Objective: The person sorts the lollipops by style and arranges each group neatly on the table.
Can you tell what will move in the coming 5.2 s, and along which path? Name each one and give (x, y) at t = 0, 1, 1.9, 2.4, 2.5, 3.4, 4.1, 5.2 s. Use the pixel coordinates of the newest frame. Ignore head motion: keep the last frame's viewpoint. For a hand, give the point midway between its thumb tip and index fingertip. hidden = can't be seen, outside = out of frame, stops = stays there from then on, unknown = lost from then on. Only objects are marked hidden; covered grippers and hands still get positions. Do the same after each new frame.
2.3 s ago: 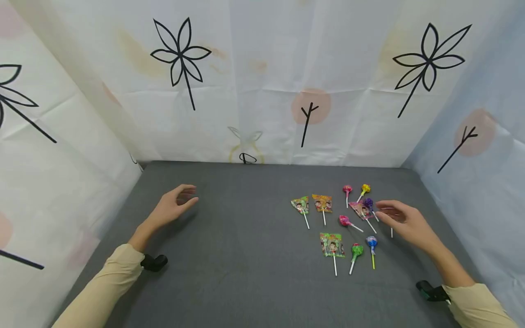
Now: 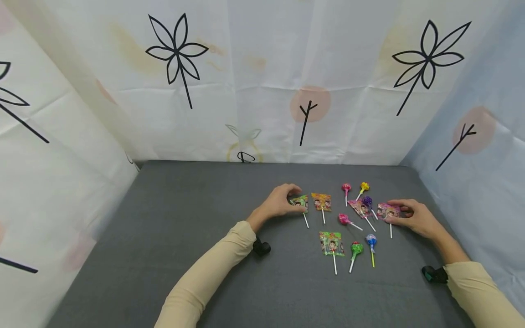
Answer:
green flat-wrapped lollipop: (300, 203) (301, 204) (302, 204) (294, 198) (292, 196) (279, 194) (245, 187) (213, 190)
left hand: (303, 202) (306, 206) (305, 203) (294, 196) (293, 195) (280, 193) (244, 185) (211, 189)

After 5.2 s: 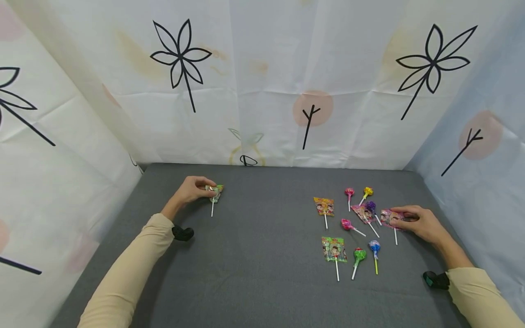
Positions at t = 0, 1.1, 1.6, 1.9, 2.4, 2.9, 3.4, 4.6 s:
pink flat-wrapped lollipop: (393, 219) (392, 218) (394, 218) (397, 218) (403, 208) (381, 200) (347, 199) (277, 192)
right hand: (392, 217) (392, 216) (394, 215) (397, 212) (406, 202) (384, 194) (350, 198) (278, 189)

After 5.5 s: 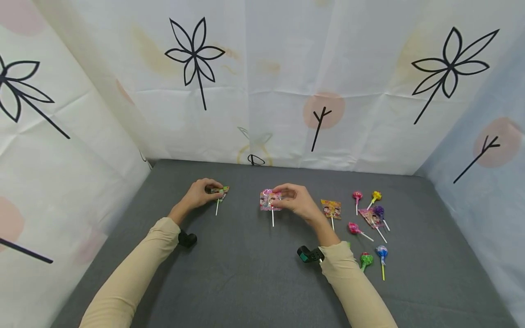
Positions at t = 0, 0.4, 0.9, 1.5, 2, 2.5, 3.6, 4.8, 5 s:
pink flat-wrapped lollipop: (272, 200) (271, 202) (266, 197) (246, 192) (239, 192) stops
right hand: (271, 199) (271, 200) (266, 195) (245, 189) (238, 188) (237, 189) (237, 192) (278, 181) (293, 181)

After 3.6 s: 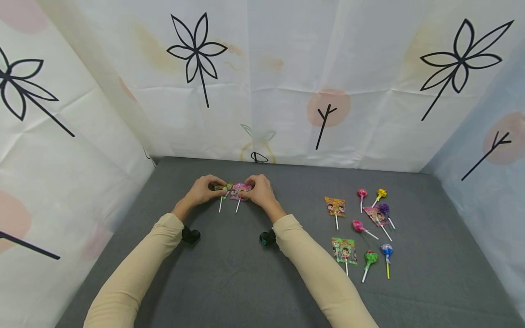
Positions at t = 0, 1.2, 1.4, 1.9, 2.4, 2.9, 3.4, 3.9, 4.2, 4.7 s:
right hand: (240, 189) (281, 179) (297, 179) (328, 188) (336, 196) (337, 201) (335, 205) (335, 207) (336, 206) (338, 203)

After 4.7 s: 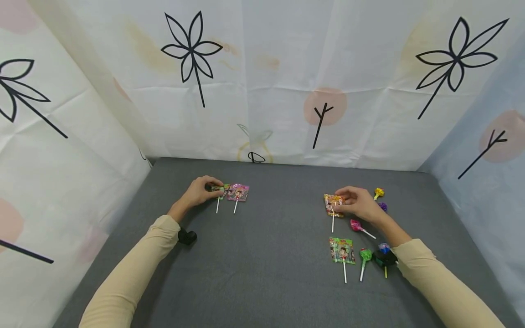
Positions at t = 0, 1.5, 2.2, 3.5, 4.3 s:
orange flat-wrapped lollipop: (334, 206) (323, 181) (300, 180) (262, 196) (257, 196)
right hand: (335, 203) (324, 176) (301, 177) (260, 192) (255, 193)

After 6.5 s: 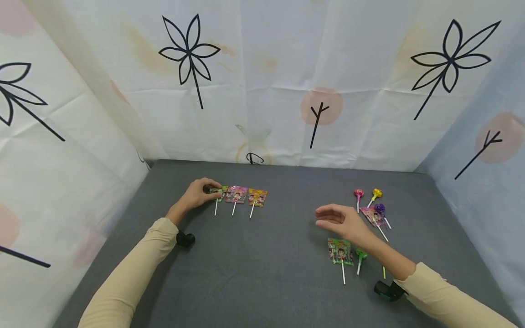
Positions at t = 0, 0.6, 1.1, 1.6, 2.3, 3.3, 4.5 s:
green flat-wrapped lollipop: (340, 252) (340, 252) (340, 250) (340, 251) (339, 249) (337, 231) (309, 202)
right hand: (317, 220) (330, 240) (336, 245) (335, 249) (337, 248) (336, 224) (309, 198)

